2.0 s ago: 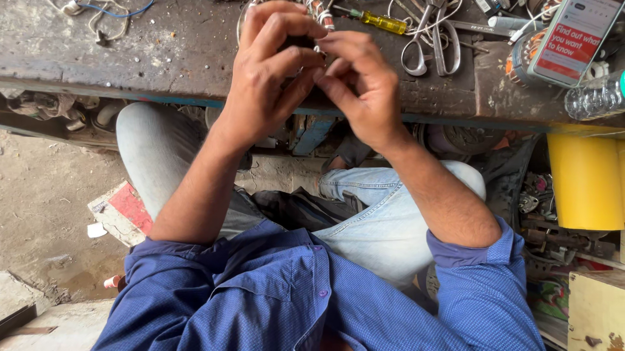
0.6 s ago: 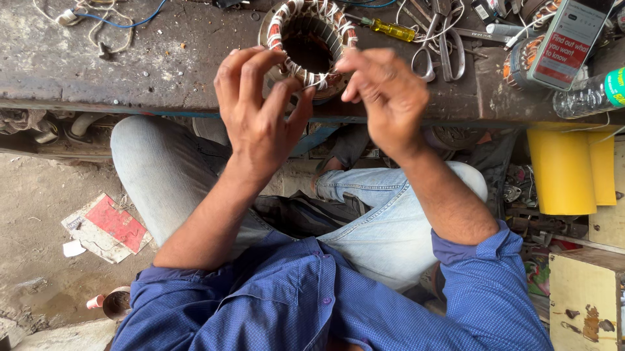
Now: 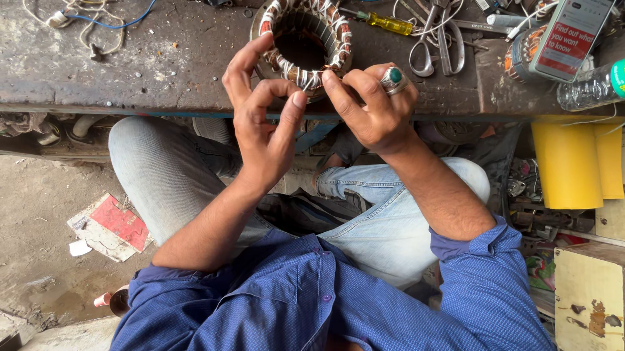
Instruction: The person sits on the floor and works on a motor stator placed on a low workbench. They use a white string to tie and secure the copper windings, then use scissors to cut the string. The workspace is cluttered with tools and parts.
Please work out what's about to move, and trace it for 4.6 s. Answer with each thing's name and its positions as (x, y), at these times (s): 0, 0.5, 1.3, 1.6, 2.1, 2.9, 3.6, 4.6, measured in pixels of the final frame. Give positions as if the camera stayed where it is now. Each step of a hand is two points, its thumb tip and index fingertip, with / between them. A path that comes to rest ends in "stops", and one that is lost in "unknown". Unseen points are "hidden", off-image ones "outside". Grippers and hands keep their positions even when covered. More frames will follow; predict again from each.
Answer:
twisted copper lead wire: hidden hidden (342, 123) (356, 145) (343, 89) (368, 92) (390, 94) (336, 102)
left hand: (309, 98)/(300, 98) (322, 95)/(317, 85) (346, 151)/(344, 144) (359, 183)/(365, 179) (332, 94)/(331, 70) (328, 82)/(326, 63) (336, 89)/(329, 62) (318, 61)/(322, 52)
right hand: (333, 82)/(324, 73) (329, 86)/(328, 82) (329, 108)/(332, 90) (331, 104)/(331, 93) (363, 119)/(347, 114) (334, 137)/(330, 145) (367, 109)/(361, 144) (371, 73)/(386, 53)

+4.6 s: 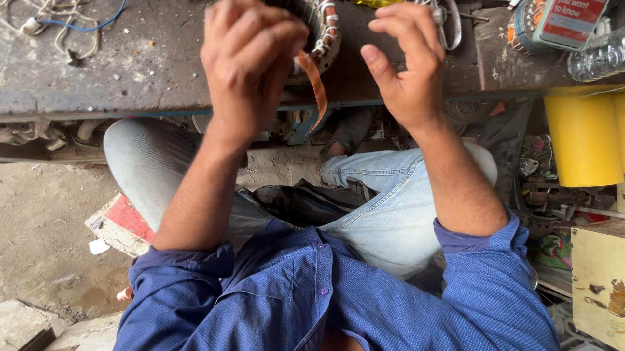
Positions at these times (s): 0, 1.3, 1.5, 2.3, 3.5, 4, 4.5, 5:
large metal scissors: (444, 16) (509, 33) (487, 40) (463, 54) (403, 76) (397, 37) (402, 31) (411, 35)
twisted copper lead wire: (317, 88) (287, 50) (290, 49) (293, 53) hidden (318, 99) stops
loose white cord: outside outside (426, 57) (400, 53) (388, 74) (251, 71) (104, 69) (104, 69)
left hand: (293, 43)/(296, 33) (286, 13)/(284, 9) (287, 11)/(282, 8) (292, 8)/(286, 7) (360, 94)/(364, 87) unknown
right hand: (356, 52)/(372, 27) (472, 61)/(538, 40) (457, 79)/(525, 45) (460, 64)/(481, 38) (368, 162)/(421, 100) (374, 106)/(429, 70) (376, 100)/(435, 68) (386, 103)/(441, 66)

